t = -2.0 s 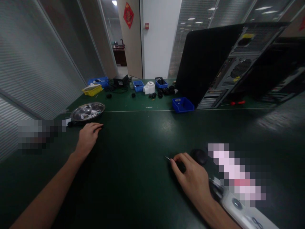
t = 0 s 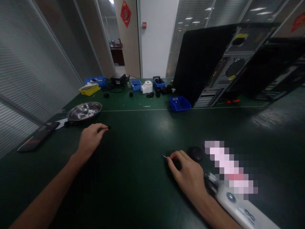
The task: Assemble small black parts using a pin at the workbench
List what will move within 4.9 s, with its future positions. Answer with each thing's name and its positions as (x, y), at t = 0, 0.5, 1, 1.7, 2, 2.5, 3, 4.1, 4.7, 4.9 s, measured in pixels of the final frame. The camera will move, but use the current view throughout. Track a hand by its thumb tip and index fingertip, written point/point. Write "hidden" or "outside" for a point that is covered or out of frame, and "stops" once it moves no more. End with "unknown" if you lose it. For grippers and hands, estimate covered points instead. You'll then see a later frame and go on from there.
small black-handled pin tool: (173, 162) (169, 166) (167, 169) (168, 170) (167, 171) (172, 165) (175, 163) (202, 165) (160, 175) (160, 176)
small black plastic part: (109, 127) (155, 163) (155, 166) (156, 166) (157, 168) (160, 165) (164, 162) (122, 132) (116, 127) (109, 127)
left hand: (108, 130)/(110, 129) (153, 165)/(156, 165) (152, 167)/(159, 165) (153, 168)/(160, 166) (154, 170)/(161, 169) (152, 169)/(165, 159) (156, 172)/(166, 166) (119, 136)/(122, 132) (112, 130)/(116, 127) (105, 127)/(108, 125)
right hand: (170, 158)/(171, 161) (165, 163)/(166, 166) (163, 165)/(163, 168) (162, 167)/(163, 170) (162, 167)/(163, 171) (166, 162)/(167, 164) (171, 159)/(171, 161) (199, 164)/(195, 163) (154, 174)/(157, 180) (154, 175)/(156, 180)

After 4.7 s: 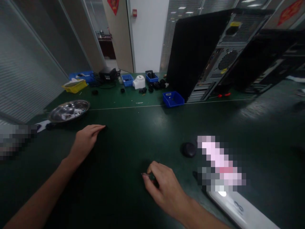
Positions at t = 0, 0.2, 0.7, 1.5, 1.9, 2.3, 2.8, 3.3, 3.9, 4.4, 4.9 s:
small black-handled pin tool: (152, 177) (152, 177) (151, 177) (151, 179) (152, 179) (152, 179) (151, 179) (151, 179) (155, 174) (157, 166) (156, 170)
small black plastic part: (104, 128) (97, 127) (95, 126) (98, 127) (98, 129) (98, 126) (96, 126) (95, 125) (99, 126) (143, 157) (144, 165)
left hand: (100, 131)/(106, 127) (93, 128)/(96, 125) (93, 125)/(95, 122) (97, 128)/(100, 125) (98, 132)/(101, 126) (96, 129)/(98, 126) (96, 128)/(97, 125) (95, 127)/(96, 123) (100, 129)/(100, 126) (140, 159)/(145, 155) (141, 166)/(148, 162)
right hand: (146, 176)/(148, 181) (145, 177)/(148, 182) (145, 177)/(148, 183) (144, 178)/(148, 184) (144, 178)/(148, 184) (144, 178)/(148, 184) (144, 178)/(147, 185) (144, 178)/(147, 184) (149, 172)/(152, 178) (153, 164)/(153, 165) (151, 167)/(150, 169)

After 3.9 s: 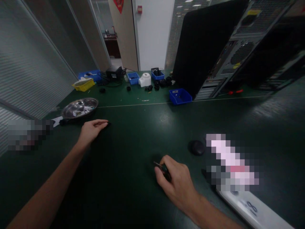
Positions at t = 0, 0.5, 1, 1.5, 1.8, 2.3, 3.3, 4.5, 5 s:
small black-handled pin tool: (164, 169) (165, 162) (164, 166) (168, 162) (169, 160) (170, 159) (170, 159) (169, 163) (166, 165)
small black plastic part: (108, 123) (151, 153) (152, 161) (155, 159) (153, 158) (137, 140) (94, 124) (154, 158) (154, 161)
left hand: (109, 125)/(109, 122) (149, 155)/(153, 151) (149, 162)/(156, 158) (151, 163)/(160, 152) (150, 162)/(158, 154) (134, 144)/(139, 137) (93, 126)/(93, 124) (151, 159)/(152, 159) (151, 162)/(156, 162)
right hand: (158, 168)/(161, 173) (161, 160)/(161, 161) (160, 163)/(158, 165) (163, 159)/(161, 161) (166, 157)/(165, 159) (166, 156)/(165, 158) (166, 155)/(165, 158) (164, 158)/(163, 161) (161, 162)/(160, 164)

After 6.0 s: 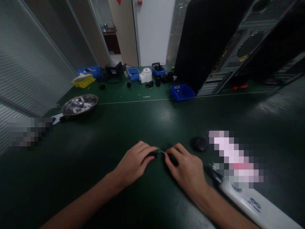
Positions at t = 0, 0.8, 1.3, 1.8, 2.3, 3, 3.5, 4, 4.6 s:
small black-handled pin tool: (172, 157) (173, 155) (172, 155) (173, 154) (173, 155) (172, 155) (169, 159) (167, 161) (167, 163)
small black plastic part: (156, 154) (105, 123) (94, 121) (95, 121) (95, 121) (120, 123) (151, 153) (154, 156) (157, 159)
tiny green circuit board: (159, 151) hidden hidden hidden hidden hidden (150, 152) hidden hidden
left hand: (153, 157)/(160, 150) (105, 125)/(107, 122) (94, 123)/(97, 120) (94, 124)/(98, 120) (94, 124)/(97, 122) (117, 128)/(118, 127) (149, 155)/(153, 152) (150, 159)/(157, 158) (153, 161)/(160, 158)
right hand: (167, 153)/(167, 156) (169, 152)/(168, 152) (169, 152)/(168, 152) (169, 152)/(167, 152) (169, 152)/(167, 152) (167, 152)/(164, 152) (164, 156)/(163, 158) (162, 159)/(160, 161) (162, 160)/(160, 162)

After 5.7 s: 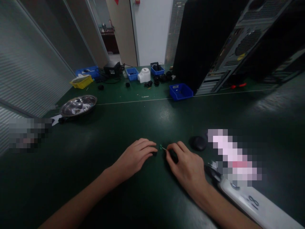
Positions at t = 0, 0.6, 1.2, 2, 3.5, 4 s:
small black plastic part: (155, 153) (141, 139) (133, 134) (89, 122) (88, 123) (134, 132)
tiny green circuit board: (161, 147) (148, 139) (136, 133) hidden hidden hidden
left hand: (151, 155)/(159, 152) (136, 143)/(145, 138) (130, 139)/(137, 135) (89, 124)/(90, 120) (88, 124)/(88, 122) (128, 136)/(130, 134)

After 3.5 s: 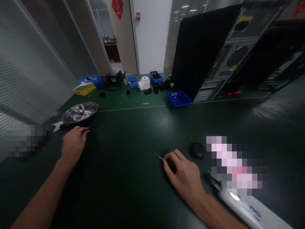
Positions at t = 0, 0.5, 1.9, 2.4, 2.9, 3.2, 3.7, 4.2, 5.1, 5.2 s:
small black-handled pin tool: (170, 163) (170, 163) (166, 169) (169, 165) stops
small black plastic part: (89, 130) (134, 139) (154, 164) (157, 162) (152, 157) (155, 157) (97, 129) stops
left hand: (89, 131)/(89, 129) (128, 143)/(130, 141) (150, 167)/(157, 167) (152, 165)/(161, 156) (149, 159)/(156, 156) (152, 159)/(159, 155) (97, 130)/(99, 127) (96, 130)/(97, 126) (95, 129)/(96, 128) (95, 130)/(96, 129)
right hand: (166, 160)/(165, 162) (165, 160)/(165, 162) (161, 167)/(160, 169) (164, 161)/(163, 163) stops

